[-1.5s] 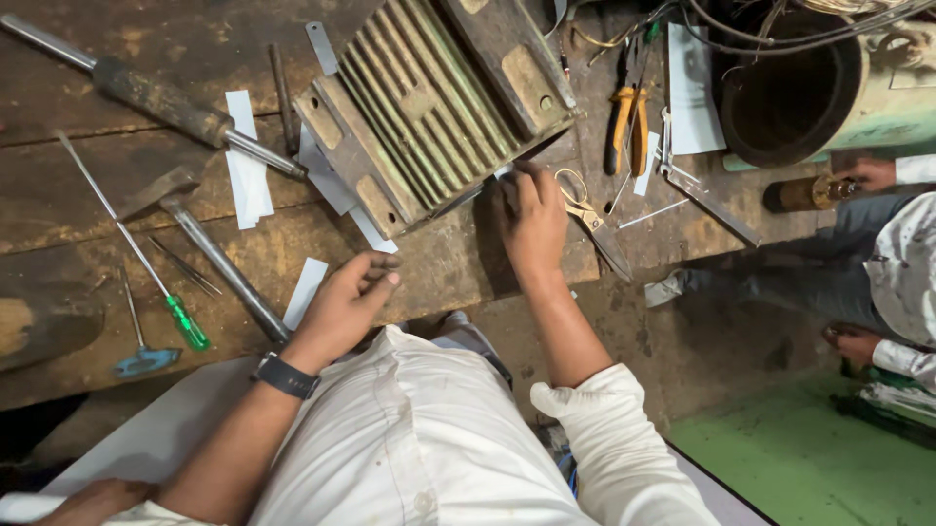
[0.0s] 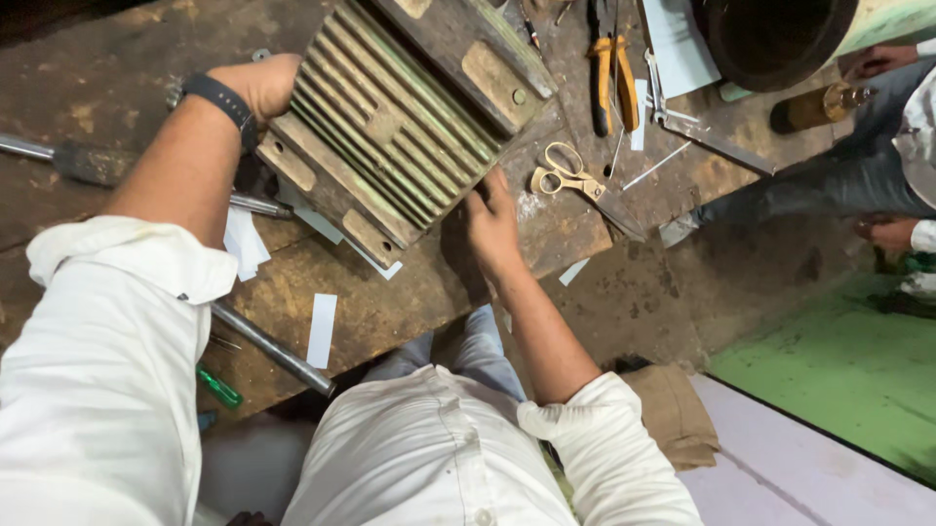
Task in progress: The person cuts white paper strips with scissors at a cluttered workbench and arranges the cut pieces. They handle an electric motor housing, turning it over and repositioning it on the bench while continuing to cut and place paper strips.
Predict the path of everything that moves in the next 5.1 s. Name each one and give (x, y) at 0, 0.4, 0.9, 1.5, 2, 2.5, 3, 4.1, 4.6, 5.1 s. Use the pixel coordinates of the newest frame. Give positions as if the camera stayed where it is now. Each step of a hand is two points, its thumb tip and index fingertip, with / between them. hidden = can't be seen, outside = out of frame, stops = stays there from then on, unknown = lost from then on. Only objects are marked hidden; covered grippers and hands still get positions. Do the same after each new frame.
green finned motor housing: (402, 120) (405, 123) (408, 120) (401, 100) (401, 100) (401, 100) (385, 89) (401, 123) (440, 104) (471, 57)
white paper strip: (314, 219) (314, 219) (314, 219) (314, 219) (336, 250) (508, 309) hidden (523, 208) (558, 130) (590, 167)
left hand: (355, 86)/(366, 100) (367, 80)/(375, 83) (363, 72)/(370, 70) (232, 161)/(238, 170) (397, 312)/(364, 264) (489, 333)/(487, 321) (226, 141)/(243, 103) (392, 245)/(309, 178) outside outside
right hand: (471, 188)/(471, 158) (470, 193)/(466, 164) (479, 187)/(482, 157) (429, 279)/(420, 253) (456, 285)/(443, 265) (513, 312)/(480, 284) (558, 148)/(551, 136) (523, 222)/(518, 188) (531, 107)/(518, 146) (601, 108)/(581, 127)

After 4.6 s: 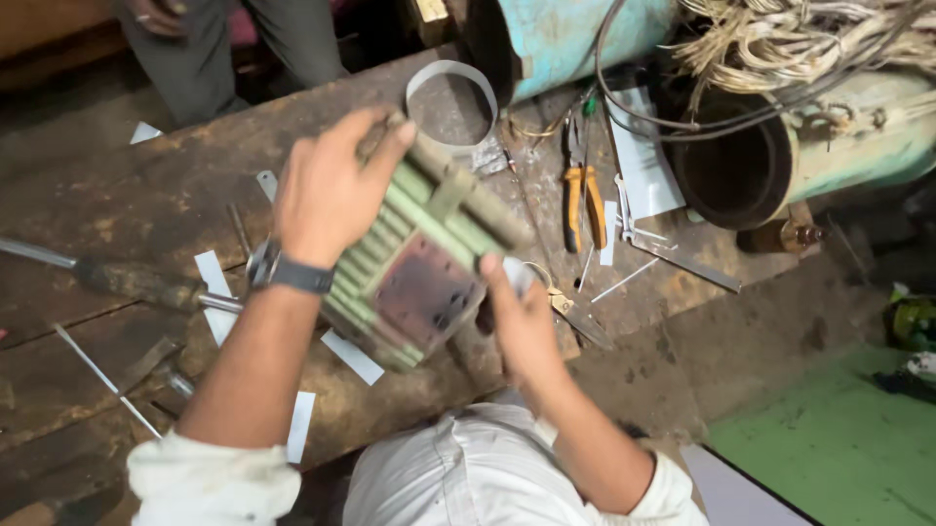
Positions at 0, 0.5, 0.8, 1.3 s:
green finned motor housing: (409, 248) (435, 220) (426, 232) (426, 232)
white paper strip: (516, 275) (549, 303) (530, 362) (512, 438)
left hand: (403, 128)/(382, 109) (409, 148)/(375, 121) (531, 382)/(518, 353) (501, 415)/(498, 401)
right hand: (489, 259)/(480, 286) (556, 257)/(541, 267) (529, 356)/(524, 350) (536, 425)/(528, 412)

